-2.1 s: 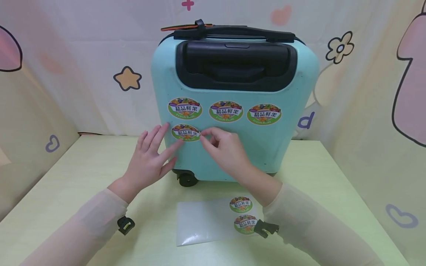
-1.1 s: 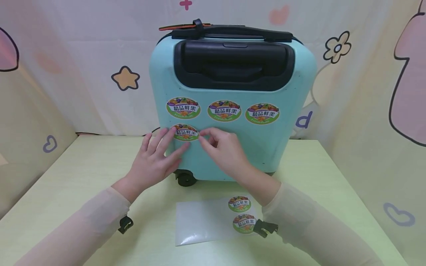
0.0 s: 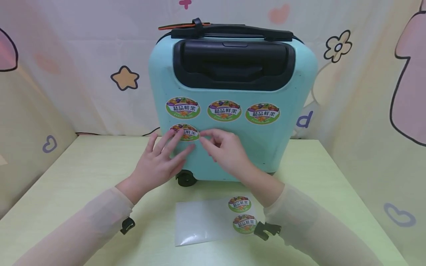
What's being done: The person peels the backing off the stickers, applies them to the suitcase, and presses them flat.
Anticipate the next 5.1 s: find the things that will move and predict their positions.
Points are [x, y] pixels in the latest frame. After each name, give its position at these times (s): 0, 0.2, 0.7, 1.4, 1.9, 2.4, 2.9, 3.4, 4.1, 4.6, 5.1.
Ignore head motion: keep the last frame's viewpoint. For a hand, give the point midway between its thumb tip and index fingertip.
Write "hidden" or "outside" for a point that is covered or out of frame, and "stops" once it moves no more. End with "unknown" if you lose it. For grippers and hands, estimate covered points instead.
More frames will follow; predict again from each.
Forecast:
left hand: [193, 151] [192, 147] [190, 133] [192, 141] [194, 151] [194, 132] [202, 147] [203, 140] [205, 149] [193, 143] [189, 156]
right hand: [202, 137] [202, 138] [203, 139] [204, 142] [211, 132] [228, 96] [226, 99] [225, 99] unknown

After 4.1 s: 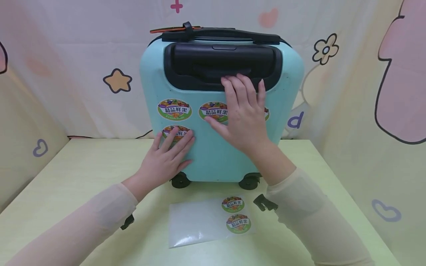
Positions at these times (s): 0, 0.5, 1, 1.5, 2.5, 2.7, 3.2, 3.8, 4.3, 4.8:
oval fruit sticker: [238, 223] [238, 223] [238, 223] [238, 223] [238, 223] [238, 223] [238, 223] [236, 224] [232, 214] [229, 212]
white sticker backing sheet: [209, 221] [209, 221] [209, 221] [209, 221] [209, 221] [209, 221] [209, 221] [209, 220] [208, 210] [206, 206]
left hand: [198, 150] [186, 145] [182, 158] [174, 151] [198, 196] [203, 202] [211, 206] [224, 225] [233, 225] [223, 214]

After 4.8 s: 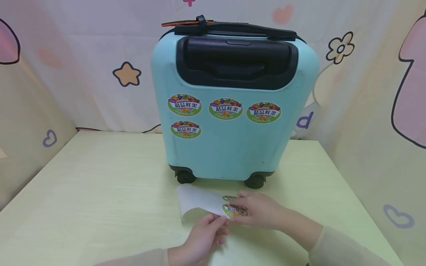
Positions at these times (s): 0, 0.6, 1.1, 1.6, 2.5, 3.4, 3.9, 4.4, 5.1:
oval fruit sticker: [235, 211] [232, 208] [229, 208] [237, 204] [239, 190] [237, 193] [229, 190] [227, 178] [225, 175]
left hand: [228, 212] [227, 206] [227, 207] [225, 210] [240, 226] [220, 215] [225, 188] [217, 180] [214, 176]
right hand: [230, 207] [229, 209] [228, 209] [233, 200] [244, 185] [244, 185] [239, 190] [241, 181] [241, 176]

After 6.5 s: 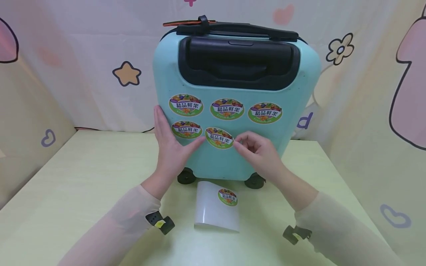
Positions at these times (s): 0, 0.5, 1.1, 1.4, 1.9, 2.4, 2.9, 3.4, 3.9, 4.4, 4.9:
left hand: [186, 122] [187, 121] [197, 126] [203, 139] unknown

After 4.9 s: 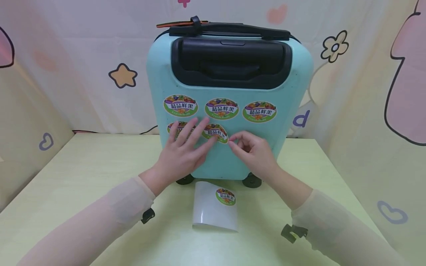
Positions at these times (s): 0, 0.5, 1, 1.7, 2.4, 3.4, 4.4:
left hand: [214, 143] [216, 132] [217, 135] [218, 135] [221, 143] [224, 138] [225, 137]

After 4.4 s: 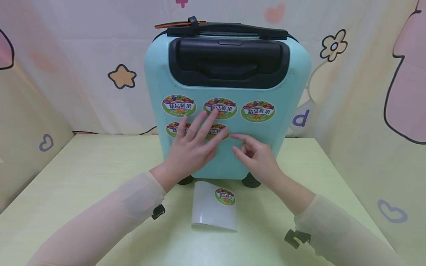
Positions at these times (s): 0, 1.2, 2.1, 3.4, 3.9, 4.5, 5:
left hand: [224, 137] [225, 156] [225, 148] unknown
right hand: [232, 143] [234, 148] [235, 152] [233, 158] [231, 167] [231, 190] [227, 192]

